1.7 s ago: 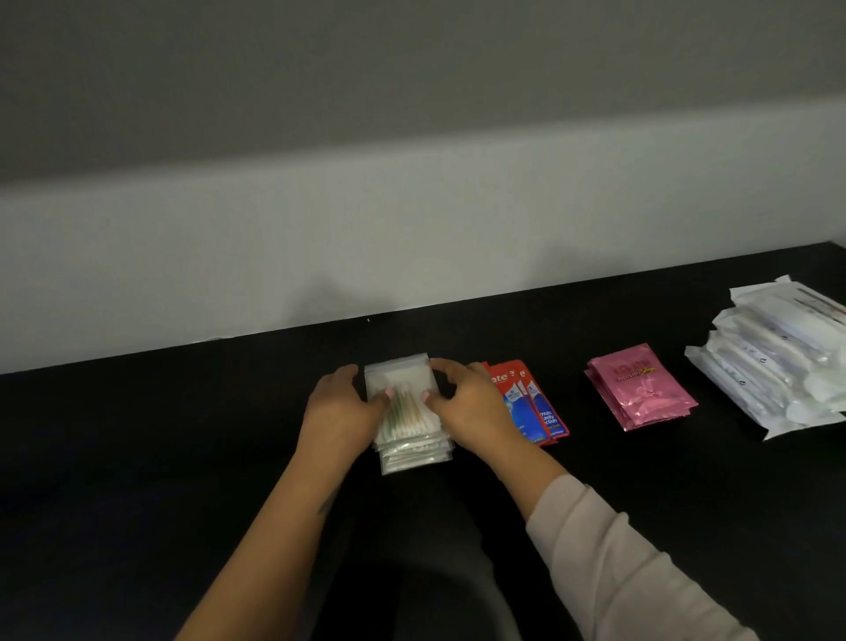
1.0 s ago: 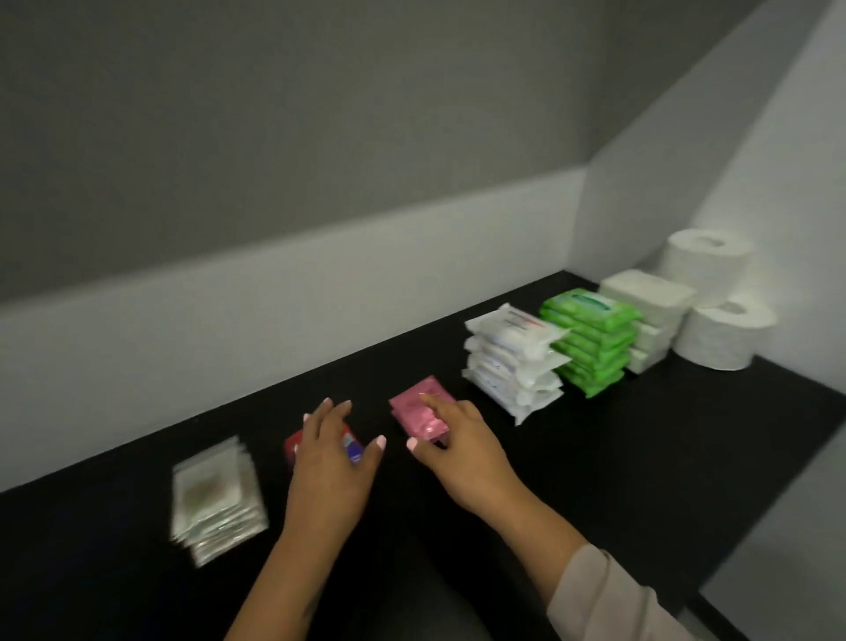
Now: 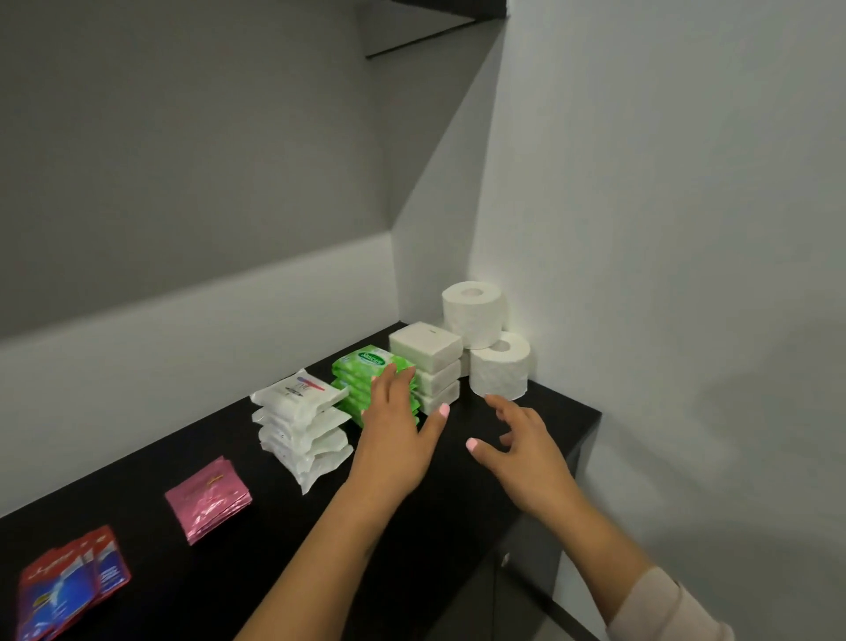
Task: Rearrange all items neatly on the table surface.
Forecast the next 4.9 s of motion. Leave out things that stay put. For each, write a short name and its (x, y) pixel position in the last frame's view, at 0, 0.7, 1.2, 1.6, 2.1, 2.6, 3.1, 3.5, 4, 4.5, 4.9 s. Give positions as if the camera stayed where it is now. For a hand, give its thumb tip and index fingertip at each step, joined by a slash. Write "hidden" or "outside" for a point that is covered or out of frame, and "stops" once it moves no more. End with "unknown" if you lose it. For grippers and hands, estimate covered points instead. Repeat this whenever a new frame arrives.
stack of white tissue packs: (428, 363) (428, 363) (428, 363) (428, 363) (428, 363) (428, 363) (428, 363) (428, 363) (438, 364) (432, 364) (405, 350)
stack of toilet paper rolls: (484, 338) (484, 338) (487, 337) (481, 334) (435, 313) (415, 306) stops
left hand: (444, 401)/(410, 359) (459, 320)/(444, 291) (474, 316)/(474, 294) (461, 307)/(464, 297) (415, 293)/(421, 284) (396, 288)/(400, 278) (398, 288)/(396, 272) (420, 312)/(419, 301) (433, 340)/(428, 325) (423, 338)/(416, 327) (400, 328)/(393, 320)
right hand: (465, 435)/(485, 385) (489, 377)/(507, 352) (514, 374)/(512, 346) (504, 372)/(499, 353) (461, 343)/(453, 334) (441, 336)/(434, 328) (444, 340)/(433, 325) (464, 359)/(458, 341) (462, 405)/(462, 395) (441, 396)/(441, 386) (419, 387)/(406, 377)

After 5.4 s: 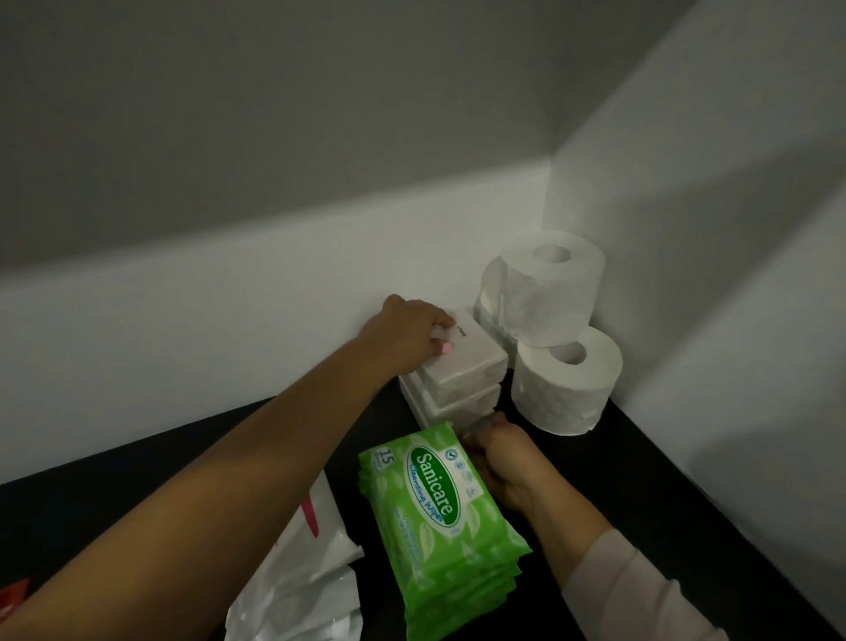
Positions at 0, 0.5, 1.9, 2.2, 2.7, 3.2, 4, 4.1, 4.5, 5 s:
stack of green Sanicare wipe packs: (440, 526) (440, 526) (440, 526) (444, 526) (453, 518) (424, 463) (355, 401) (351, 394) (338, 377) (334, 379)
stack of white tissue packs: (455, 369) (439, 360) (421, 342) stops
left hand: (453, 344)/(450, 317) (434, 324)/(435, 302) (424, 353)/(426, 320) (442, 468)/(440, 413) (457, 517)/(445, 447) (422, 445)/(409, 402) (343, 385)/(336, 356) (337, 380)/(331, 352) (322, 364)/(324, 335) (315, 350)/(304, 312)
right hand: (464, 444)/(461, 421) (444, 415)/(462, 393) (517, 462)/(514, 443) (531, 579)/(532, 564) (474, 583)/(447, 583) (442, 508)/(430, 509) (369, 455)/(353, 452) (360, 451)/(344, 451) (334, 438)/(318, 437) (342, 434)/(334, 443)

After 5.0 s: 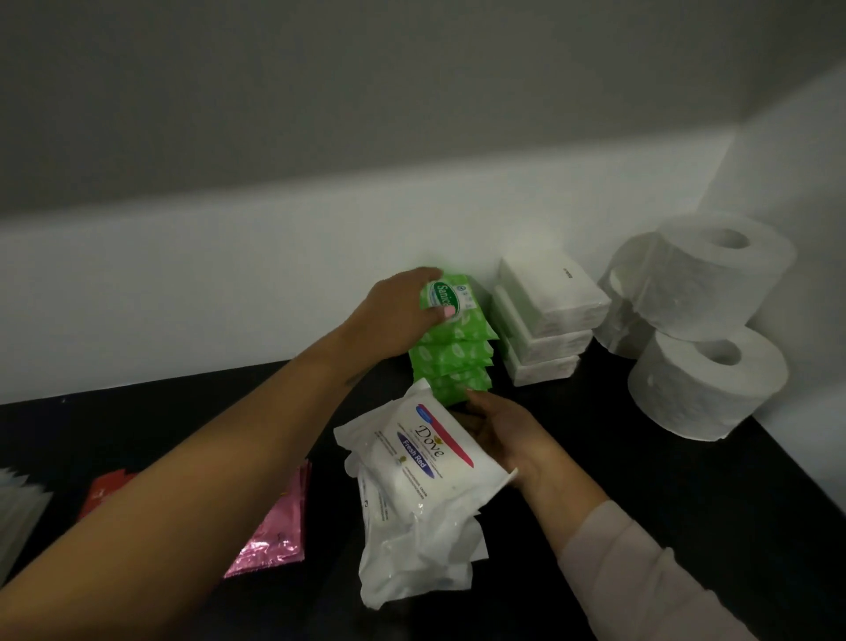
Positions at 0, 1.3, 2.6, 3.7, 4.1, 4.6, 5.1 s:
stack of pink sachets: (275, 529) (275, 529) (275, 529) (275, 529) (275, 529) (275, 529) (239, 523)
stack of white Dove wipe packs: (420, 486) (422, 474) (359, 385) (345, 357) (334, 360) stops
left hand: (452, 305)/(440, 265) (394, 462)/(428, 490) (323, 363)/(344, 371) (315, 336)/(339, 347) (304, 332)/(327, 351) (201, 486)/(204, 497) (203, 519)/(223, 515)
right hand: (460, 392)/(446, 400) (437, 474)/(413, 495) (343, 371)/(336, 369) (346, 339)/(317, 346) (345, 347)/(316, 356) (291, 480)/(310, 471) (253, 508)/(251, 513)

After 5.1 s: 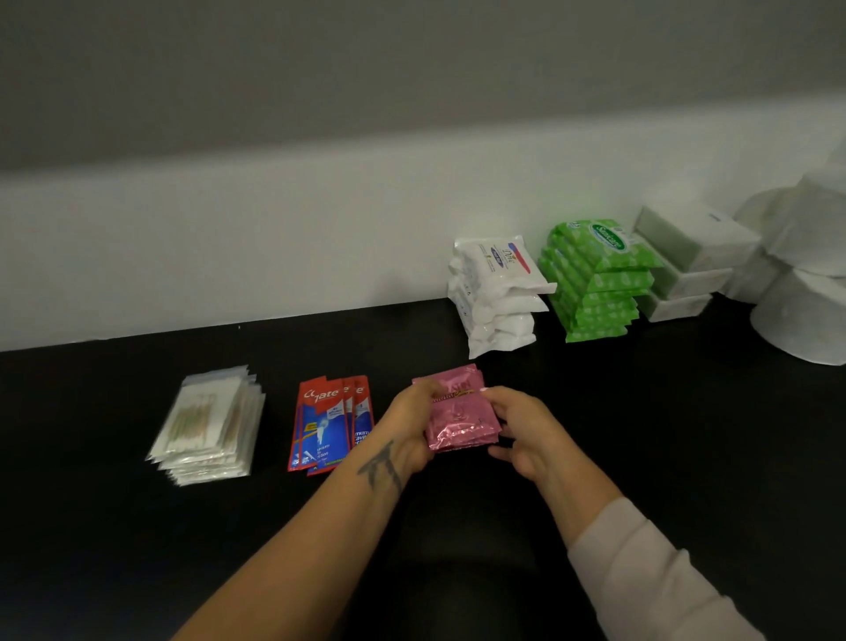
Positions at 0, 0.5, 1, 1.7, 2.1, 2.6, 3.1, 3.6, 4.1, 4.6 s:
red and blue Colgate sachets: (330, 423) (330, 423) (330, 423) (330, 423) (330, 423) (325, 410) (326, 407) (324, 366) (319, 335) (318, 326)
stack of pink sachets: (457, 408) (423, 376) (407, 339) (402, 321) stops
left hand: (452, 393)/(461, 393) (413, 357)/(414, 362) (396, 325)/(404, 327) (392, 306)/(396, 306) (384, 305)/(393, 310) (332, 417)/(318, 385) (336, 427)/(322, 396) (326, 370)/(318, 359) (326, 341)/(321, 341) (330, 328)/(321, 330)
right hand: (479, 391)/(468, 400) (443, 369)/(434, 367) (418, 334)/(407, 328) (412, 317)/(404, 314) (405, 319)/(406, 312) (351, 418)/(347, 372) (330, 459)/(336, 398) (324, 414)/(332, 359) (311, 385)/(326, 333) (308, 384)/(325, 328)

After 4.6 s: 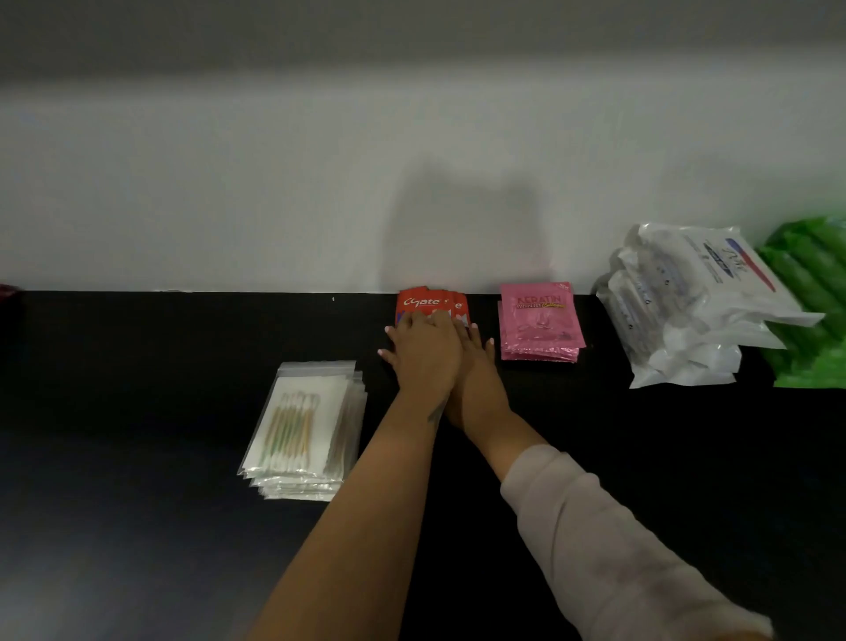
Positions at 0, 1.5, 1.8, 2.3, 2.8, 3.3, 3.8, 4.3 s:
stack of clear cotton swab packets: (305, 430) (297, 402) (290, 355) (307, 319) (308, 309) stops
red and blue Colgate sachets: (432, 315) (393, 330) (393, 330) (393, 330) (393, 330) (393, 330) (414, 321) (421, 322)
left hand: (451, 321)/(434, 319) (298, 395)/(321, 394) (299, 355)/(315, 355) (310, 318)/(325, 317) (312, 308)/(319, 308) (271, 277)/(262, 257) (413, 381)/(421, 328) (424, 369)/(427, 326)
right hand: (413, 384)/(437, 316) (326, 415)/(321, 388) (323, 356)/(311, 349) (336, 318)/(332, 311) (336, 306)/(333, 300) (360, 302)/(371, 286) (435, 394)/(439, 336) (440, 376)/(442, 337)

